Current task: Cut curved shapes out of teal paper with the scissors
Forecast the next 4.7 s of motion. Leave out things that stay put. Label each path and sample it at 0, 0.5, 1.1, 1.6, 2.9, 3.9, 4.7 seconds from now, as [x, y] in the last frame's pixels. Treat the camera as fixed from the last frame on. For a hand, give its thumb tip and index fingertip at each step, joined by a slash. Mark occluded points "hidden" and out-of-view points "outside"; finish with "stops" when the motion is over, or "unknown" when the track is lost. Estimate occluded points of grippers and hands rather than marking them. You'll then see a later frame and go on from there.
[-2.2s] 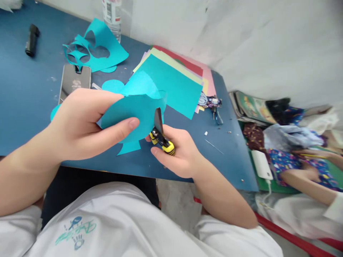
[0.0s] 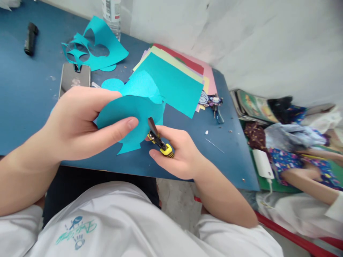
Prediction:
teal paper circle: [128, 116] [126, 118] [126, 117] [126, 118] [130, 129] [129, 132] [128, 134]
left hand: [131, 119]/[107, 134] [131, 119]/[102, 130] [131, 120]/[107, 135] [135, 122]/[109, 136] [134, 128]/[109, 142] [136, 134]/[111, 146] [134, 134]/[113, 145]

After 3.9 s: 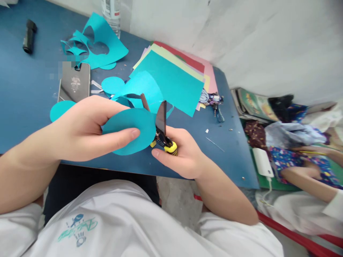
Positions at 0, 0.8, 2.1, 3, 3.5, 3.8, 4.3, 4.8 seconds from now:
teal paper circle: [130, 131] [129, 133] [128, 130] [131, 123] [131, 123] [132, 119] [131, 121] [130, 123]
left hand: [137, 132]/[112, 144] [135, 132]/[114, 144] [137, 131]/[117, 146] [136, 123]/[121, 138] [136, 124]/[116, 138] [138, 119]/[107, 134] [137, 118]/[108, 133] [137, 121]/[103, 132]
right hand: [150, 152]/[147, 144] [151, 150]/[148, 145] [154, 149]/[153, 148] [154, 146]/[154, 146] stops

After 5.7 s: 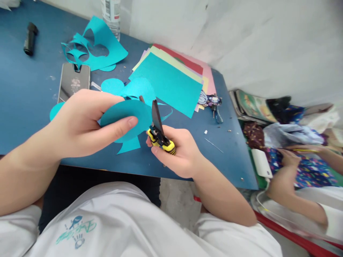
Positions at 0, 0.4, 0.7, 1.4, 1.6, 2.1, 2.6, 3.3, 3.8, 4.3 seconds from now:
left hand: [135, 120]/[104, 131] [133, 120]/[101, 130] [131, 122]/[100, 132] [133, 123]/[105, 132] [130, 123]/[102, 130] [132, 127]/[119, 135] [133, 124]/[105, 131] [134, 124]/[118, 135] [136, 125]/[117, 137] [135, 124]/[119, 138]

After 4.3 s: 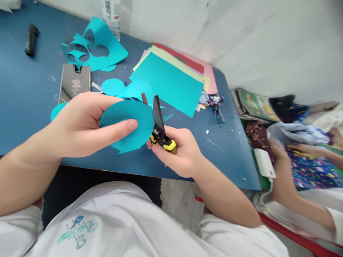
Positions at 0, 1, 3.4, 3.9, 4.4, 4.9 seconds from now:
yellow and black scissors: [160, 132] [159, 133] [161, 135] [160, 137] [164, 129] [163, 122]
teal paper circle: [128, 125] [124, 127] hidden hidden hidden [114, 88]
teal paper sheet with cutouts: [138, 90] [134, 95] hidden hidden hidden [130, 120]
left hand: [136, 124]/[120, 138] [135, 124]/[111, 139] unknown
right hand: [152, 147]/[152, 147] [153, 146]/[154, 148] [157, 149]/[164, 154] [158, 149]/[164, 155] [157, 145]/[164, 150] [150, 140]/[155, 135]

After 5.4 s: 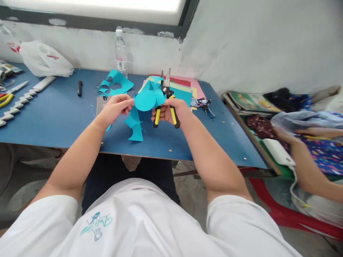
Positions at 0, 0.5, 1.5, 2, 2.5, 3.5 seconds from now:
yellow and black scissors: [166, 94] [165, 103] [167, 99] [160, 108] [158, 110] [157, 108]
teal paper circle: [145, 101] [145, 109] [147, 112] [134, 95] [134, 96] [142, 105]
teal paper sheet with cutouts: [137, 119] [150, 97] [156, 95] [146, 106] stops
left hand: [137, 103]/[131, 107] [144, 119]/[142, 104] [149, 116]/[144, 114] [133, 92]/[127, 97] [133, 93]/[125, 98] [144, 105]/[137, 106]
right hand: [160, 104]/[157, 107] [157, 113]/[157, 113] [158, 113]/[158, 111] [157, 118]/[154, 112] [155, 119]/[154, 113] [152, 119]/[153, 114]

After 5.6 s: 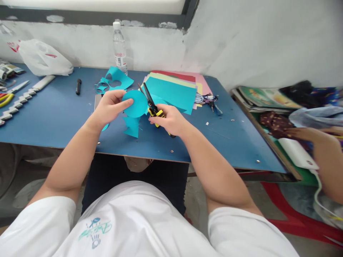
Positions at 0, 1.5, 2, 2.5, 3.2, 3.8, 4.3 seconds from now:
yellow and black scissors: [153, 108] [153, 108] [154, 107] [171, 96] [169, 92] [169, 93] [174, 91]
teal paper circle: [135, 104] [134, 98] [134, 97] [120, 97] hidden hidden hidden
teal paper sheet with cutouts: [151, 104] [151, 104] [151, 104] [152, 111] [154, 102] [154, 97] [146, 101]
left hand: [136, 103]/[130, 106] [134, 98]/[128, 101] [134, 96]/[124, 101] [119, 98]/[115, 96] [146, 106]/[142, 104] [142, 102]/[144, 101] [136, 84]/[136, 94]
right hand: [147, 120]/[151, 117] [148, 120]/[153, 118] [148, 118]/[151, 116] [164, 104]/[166, 104] [161, 102]/[164, 102] [159, 103]/[163, 101] [162, 101]/[164, 97]

